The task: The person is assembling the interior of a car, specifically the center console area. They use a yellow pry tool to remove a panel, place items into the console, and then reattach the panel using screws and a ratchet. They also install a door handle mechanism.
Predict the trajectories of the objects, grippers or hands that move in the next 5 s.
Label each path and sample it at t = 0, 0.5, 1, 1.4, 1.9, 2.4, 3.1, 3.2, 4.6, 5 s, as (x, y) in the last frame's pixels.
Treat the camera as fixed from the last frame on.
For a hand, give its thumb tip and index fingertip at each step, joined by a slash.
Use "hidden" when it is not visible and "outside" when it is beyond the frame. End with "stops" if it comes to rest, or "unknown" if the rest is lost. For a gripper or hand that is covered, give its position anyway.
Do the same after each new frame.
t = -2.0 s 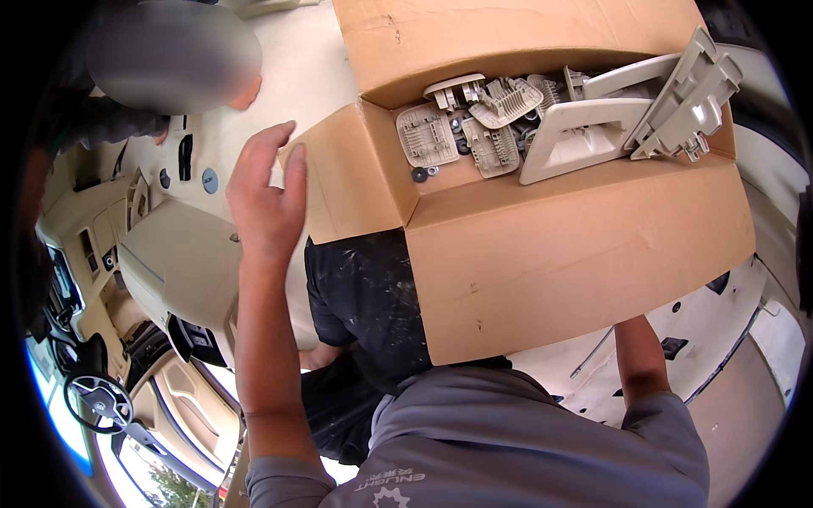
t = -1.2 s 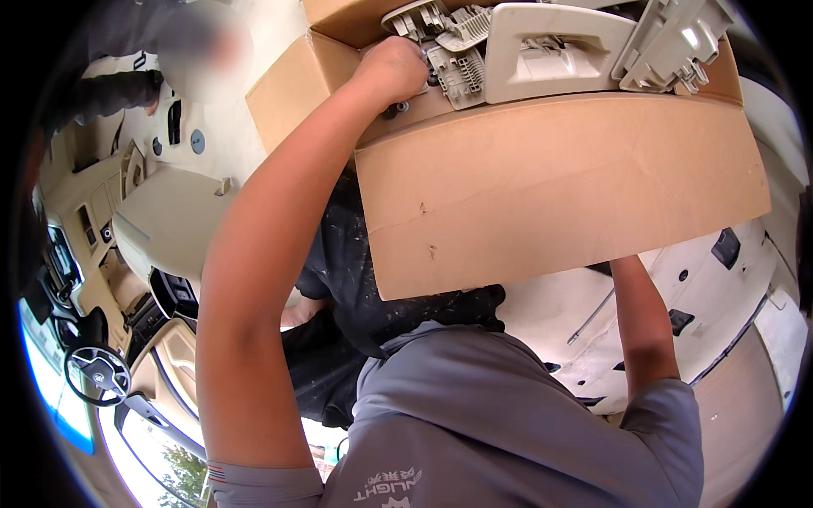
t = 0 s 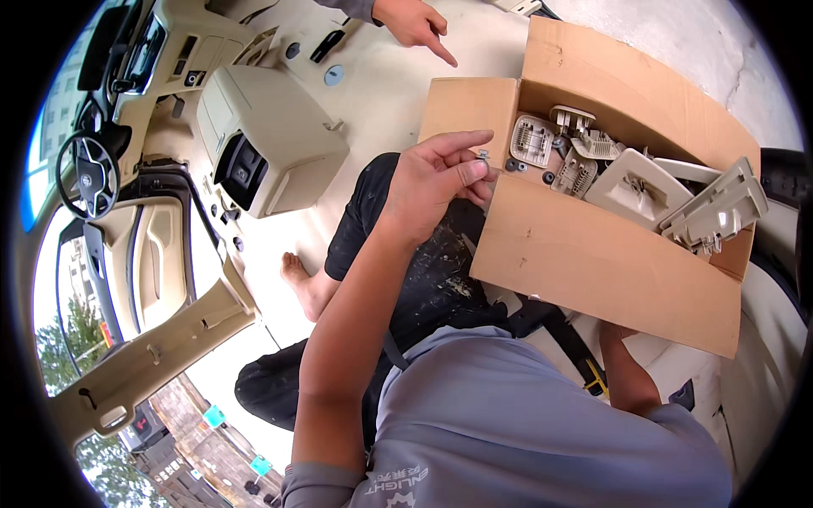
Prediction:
small metal bolt: (483, 156) (397, 219) (289, 253) (274, 221) (283, 198) hidden hidden hidden (305, 187) (305, 189)
left hand: (484, 165)/(486, 138) (391, 216)/(397, 206) (287, 252)/(294, 248) (276, 215)/(282, 212) (286, 189)/(288, 187) (297, 191)/(296, 185) (302, 193)/(301, 191) (303, 194)/(301, 192) (312, 187)/(314, 187) (312, 188)/(311, 186)

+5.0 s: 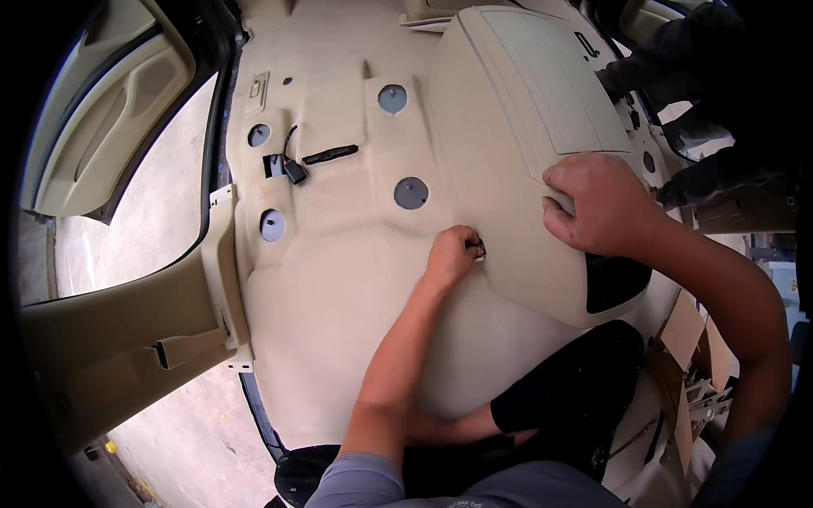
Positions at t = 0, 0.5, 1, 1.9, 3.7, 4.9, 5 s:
left hand: (481, 253)/(476, 247) (458, 241)/(454, 242) (460, 240)/(460, 243) (453, 242)/(457, 237) (455, 239)/(456, 239) (448, 232)/(445, 229) (438, 233)/(433, 228)
right hand: (558, 204)/(575, 197) (528, 195)/(538, 197) (525, 194)/(527, 193) (518, 189)/(518, 187) (519, 182)/(520, 183) (518, 174)/(519, 174) (517, 173)/(518, 172)

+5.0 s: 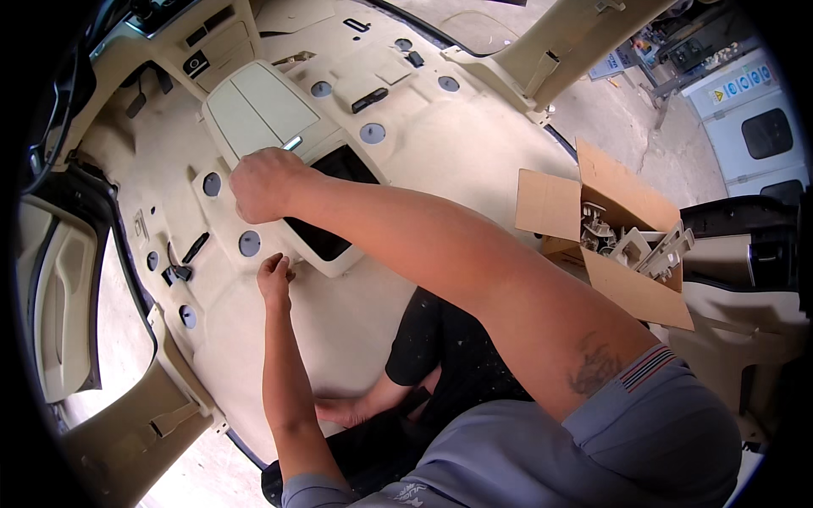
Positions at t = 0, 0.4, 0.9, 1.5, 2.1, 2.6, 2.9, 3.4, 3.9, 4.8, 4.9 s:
left hand: (284, 260)/(283, 257) (292, 390)/(294, 397) (313, 411)/(311, 411) (326, 406)/(322, 404) (330, 404)/(326, 404) (369, 297)/(353, 297) (354, 271)/(344, 273) (346, 277)/(342, 278) (344, 274)/(341, 277) (350, 266)/(347, 273) (367, 257)/(363, 263)
right hand: (247, 204)/(256, 200) (233, 191)/(241, 186) (335, 203)/(327, 195) (361, 232)/(351, 207) (368, 232)/(351, 207) (358, 241)/(341, 214) (361, 250)/(347, 232) stops

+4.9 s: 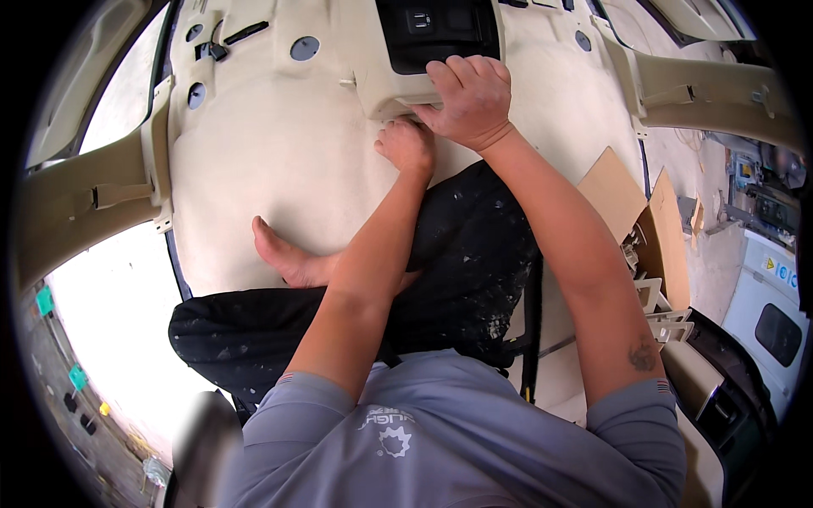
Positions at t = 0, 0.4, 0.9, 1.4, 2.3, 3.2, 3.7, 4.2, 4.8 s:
left hand: (414, 124)/(405, 129) (313, 176)/(311, 179) (125, 340)/(123, 343) (160, 308)/(172, 309) (167, 311)/(171, 305) (173, 283)/(165, 295) (177, 288)/(168, 299) stops
right hand: (421, 101)/(427, 72) (420, 99)/(429, 66) (427, 86)/(448, 50) (425, 91)/(435, 53) (412, 94)/(418, 64) (415, 76)/(414, 75) stops

